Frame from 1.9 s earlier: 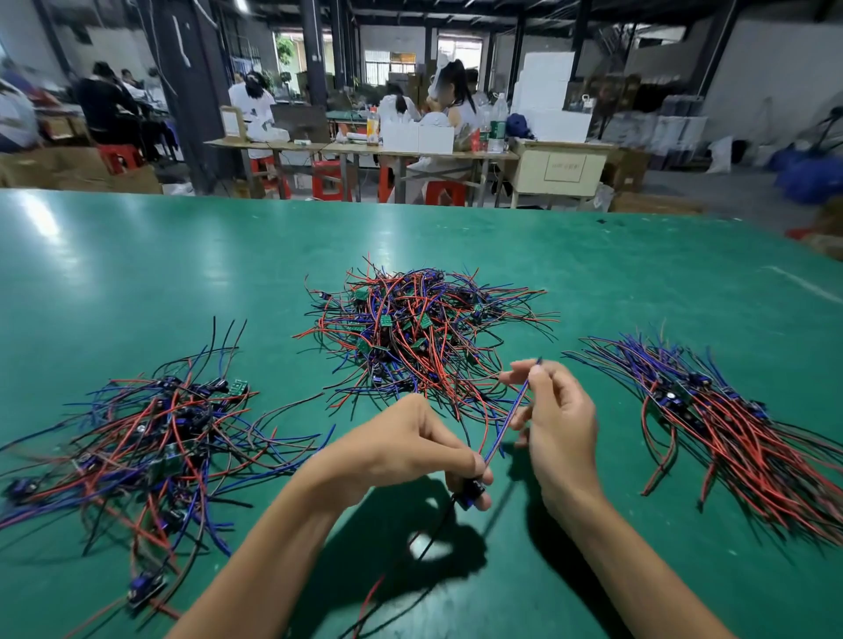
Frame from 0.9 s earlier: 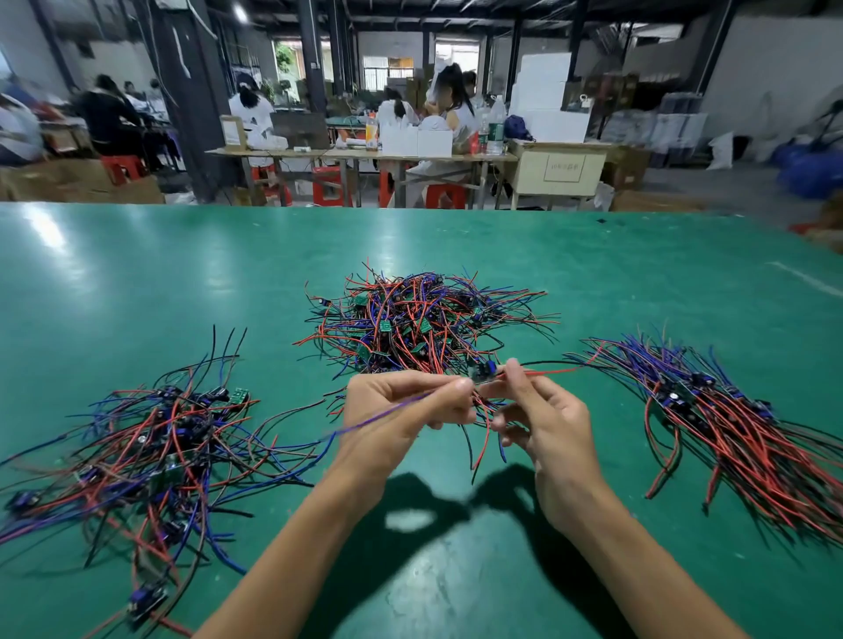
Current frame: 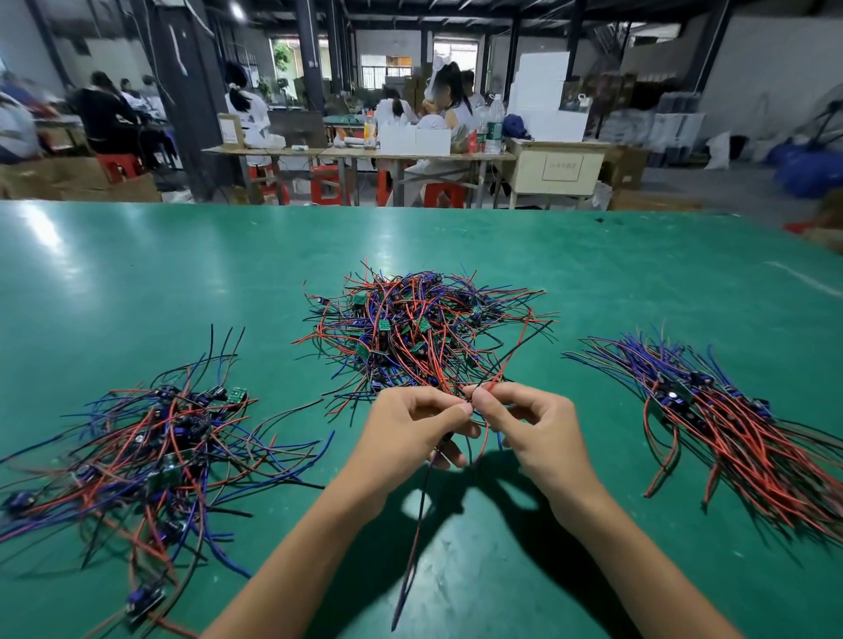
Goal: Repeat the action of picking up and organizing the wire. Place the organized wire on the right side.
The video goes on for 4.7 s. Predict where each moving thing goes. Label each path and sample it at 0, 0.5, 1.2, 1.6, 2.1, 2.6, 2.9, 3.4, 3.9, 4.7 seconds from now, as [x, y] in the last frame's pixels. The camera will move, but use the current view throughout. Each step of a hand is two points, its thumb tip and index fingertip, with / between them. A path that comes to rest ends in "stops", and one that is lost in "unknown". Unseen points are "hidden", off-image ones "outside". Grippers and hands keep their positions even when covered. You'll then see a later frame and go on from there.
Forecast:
small circuit board with red, black and blue wires: [448, 430] [455, 432] [466, 450] [467, 457] [464, 398] [493, 388] [534, 365] [637, 324] [667, 365] hidden
left hand: [468, 407]/[473, 413] [469, 407]/[481, 421] [484, 432]/[478, 467] [480, 447]/[478, 473] [447, 385]/[457, 393] [447, 408]/[459, 395] [437, 387]/[443, 392] [393, 360]/[407, 359] [403, 374]/[420, 376] [429, 407]/[442, 412]
right hand: [475, 388]/[468, 397] [478, 386]/[461, 383] [509, 391]/[485, 395] [538, 385]/[526, 381] [513, 364]/[490, 378] [545, 355]/[523, 362] [595, 346]/[570, 348] [700, 351]/[682, 335] [657, 380]/[676, 377] [529, 388]/[522, 388]

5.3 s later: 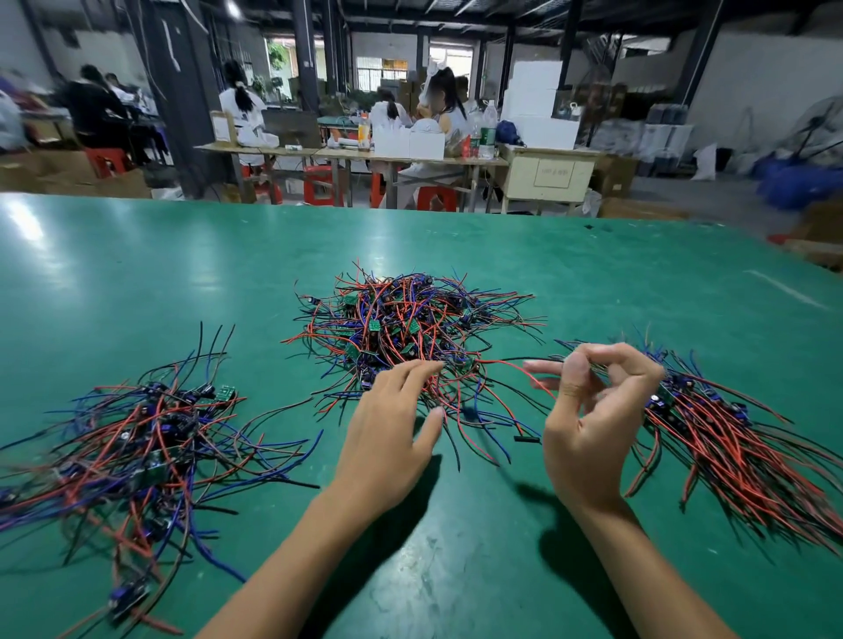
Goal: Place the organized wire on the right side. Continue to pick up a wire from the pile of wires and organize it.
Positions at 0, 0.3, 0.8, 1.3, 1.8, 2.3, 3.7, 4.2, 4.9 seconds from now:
small circuit board with red, black and blue wires: [458, 365] [455, 393] [426, 381] [432, 387] [511, 367] [491, 372] [455, 408] [446, 414] [208, 326]
loose blue and black wire: hidden hidden hidden hidden hidden hidden [432, 514] [432, 514] [405, 484]
left hand: [441, 405]/[442, 361] [456, 401]/[466, 379] [460, 380]/[459, 368] [464, 396]/[454, 361] [457, 390]/[454, 387] [414, 394]/[426, 390] [451, 393]/[472, 414] [444, 388]/[463, 402] [229, 327]/[227, 296]
right hand: [579, 353]/[599, 349] [570, 346]/[597, 350] [486, 414]/[481, 387] [479, 372]/[473, 372] [551, 345]/[538, 324] [525, 361]/[524, 347] [469, 392]/[447, 396] [475, 388]/[452, 389] [413, 474]/[419, 474]

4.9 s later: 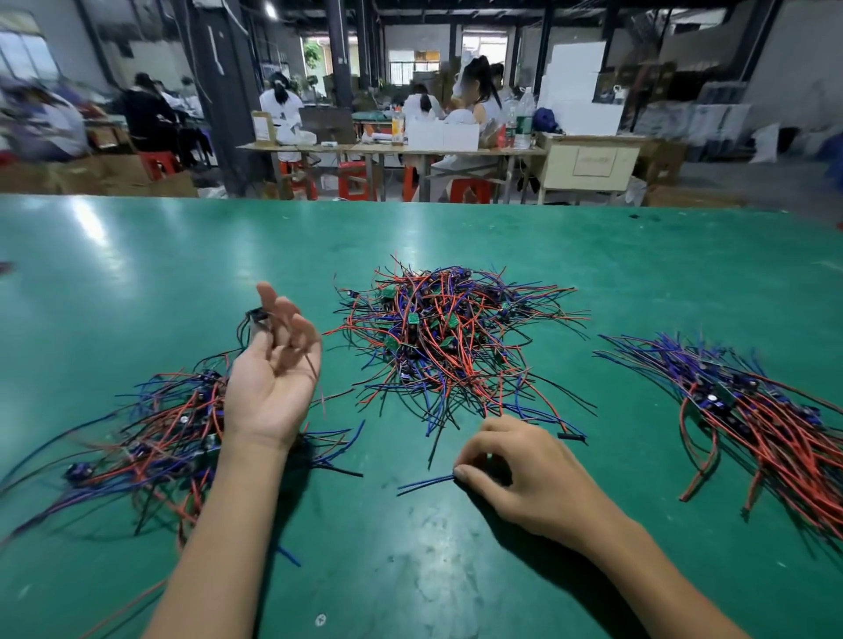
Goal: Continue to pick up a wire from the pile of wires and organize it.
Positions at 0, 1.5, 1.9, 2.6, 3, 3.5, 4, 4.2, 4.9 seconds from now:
loose blue and black wire: [450, 477] [462, 386] [209, 348] hidden hidden hidden hidden hidden hidden
loose blue wire: hidden hidden hidden hidden hidden hidden [549, 412] [575, 385] [592, 335]
left hand: [277, 319]/[277, 289] [474, 373]/[488, 394] [225, 321]/[212, 306] [232, 291]/[247, 283] [455, 363]/[473, 378] [450, 369]/[433, 390] [443, 409]/[409, 380] [421, 410]/[410, 381] [488, 396]/[490, 359]
right hand: [455, 467]/[461, 468] [484, 411]/[492, 392] [498, 407]/[490, 407] [528, 383]/[523, 386] [483, 408]/[467, 412] [531, 408]/[567, 389] [562, 414]/[557, 411] [594, 391]/[585, 388] [580, 352]/[561, 349]

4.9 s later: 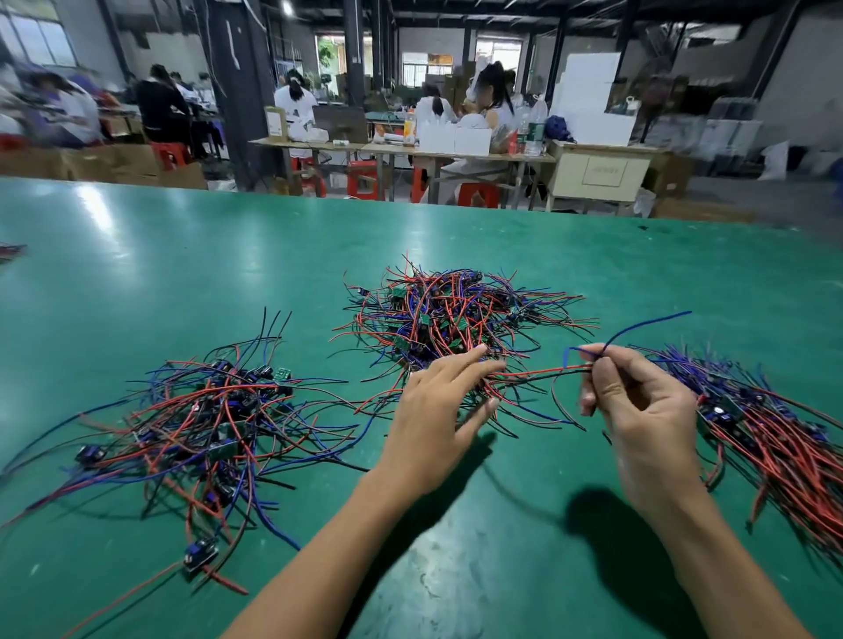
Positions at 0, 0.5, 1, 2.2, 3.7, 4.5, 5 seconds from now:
small circuit board with red, black and blue wires: [487, 379] [421, 326] [427, 374] [476, 360] [483, 442] [471, 452] [476, 372]
loose blue wire: [609, 341] [606, 353] [560, 411] hidden hidden hidden hidden
left hand: [499, 397]/[503, 361] [422, 310]/[441, 320] [422, 368]/[452, 366] [468, 369]/[482, 349] [497, 417]/[506, 442] [501, 434]/[511, 453] [475, 349]/[478, 353]
right hand: [595, 358]/[577, 354] [614, 367]/[605, 354] [570, 407]/[573, 414] [503, 367]/[480, 375] [503, 393]/[477, 402] [561, 372]/[539, 363] [491, 386]/[490, 383]

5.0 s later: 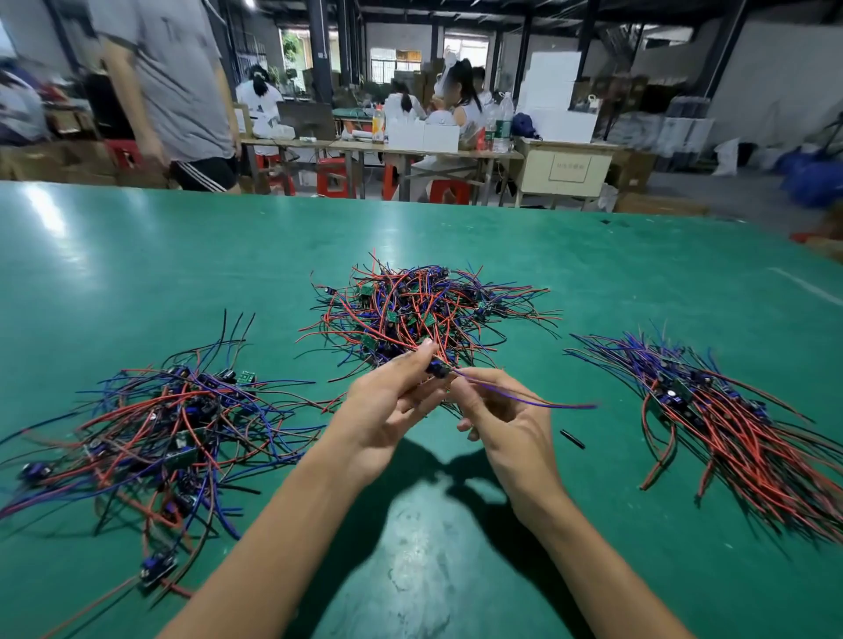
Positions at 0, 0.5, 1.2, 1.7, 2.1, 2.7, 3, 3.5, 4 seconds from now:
small circuit board with red, black and blue wires: [439, 368] [500, 378] [448, 407] [451, 413] [451, 446] [458, 445] [455, 413] [507, 390] [665, 374]
left hand: [436, 345]/[441, 348] [474, 393]/[479, 358] [457, 391]/[474, 406] [462, 395]/[476, 412] [465, 429]/[475, 451] [473, 435]/[484, 453] [452, 399]/[464, 401] [439, 402]/[451, 408] [450, 397]/[455, 400]
right hand: [454, 381]/[452, 378] [498, 362]/[481, 366] [461, 384]/[452, 375] [462, 386]/[442, 382] [473, 388]/[456, 390] [532, 356]/[498, 359] [497, 366]/[482, 362] [561, 364]/[554, 360] [676, 289]/[652, 283]

